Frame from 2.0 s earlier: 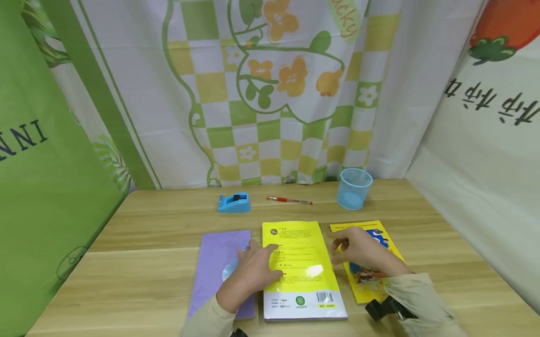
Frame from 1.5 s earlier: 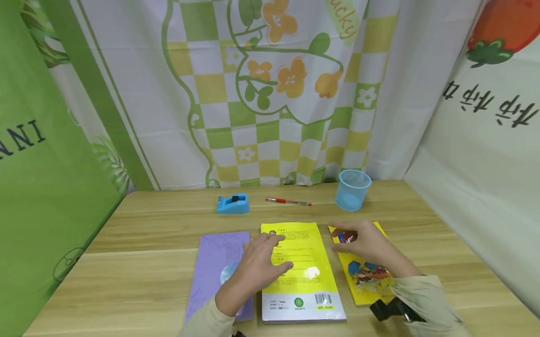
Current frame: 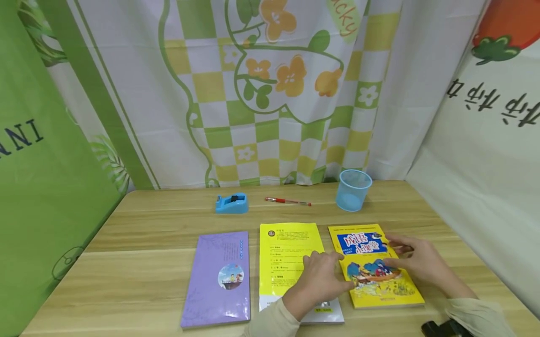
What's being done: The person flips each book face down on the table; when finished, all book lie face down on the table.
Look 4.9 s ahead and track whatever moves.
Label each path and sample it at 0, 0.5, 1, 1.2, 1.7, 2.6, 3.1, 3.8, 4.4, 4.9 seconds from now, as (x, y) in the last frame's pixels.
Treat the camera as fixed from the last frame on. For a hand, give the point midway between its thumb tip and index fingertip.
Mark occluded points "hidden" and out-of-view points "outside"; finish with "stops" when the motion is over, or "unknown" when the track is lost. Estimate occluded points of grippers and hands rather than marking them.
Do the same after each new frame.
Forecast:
left hand: (354, 270) (355, 273) (356, 277) (359, 279) (355, 271) (353, 266) (354, 261) (353, 259) (356, 256) (360, 251)
right hand: (386, 247) (386, 252) (386, 253) (387, 254) (386, 255) (384, 259) (382, 260) (370, 262) (362, 256) (364, 253)

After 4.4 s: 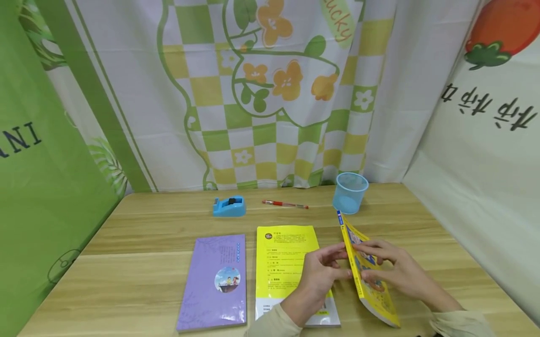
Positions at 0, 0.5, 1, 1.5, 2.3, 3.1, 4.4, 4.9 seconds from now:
yellow book with cartoon cover: (364, 268) (361, 267) (360, 266) (359, 266) (359, 265) (360, 266) (370, 265) (381, 264)
left hand: (352, 258) (356, 253) (358, 251) (361, 251) (361, 252) (362, 254) (372, 277) (379, 286)
right hand: (358, 258) (360, 255) (362, 253) (364, 252) (365, 253) (367, 251) (380, 243) (392, 243)

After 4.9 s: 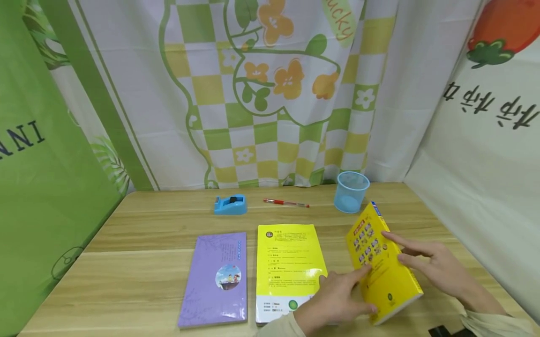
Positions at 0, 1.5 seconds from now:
left hand: (379, 284) (361, 291)
right hand: (392, 242) (402, 265)

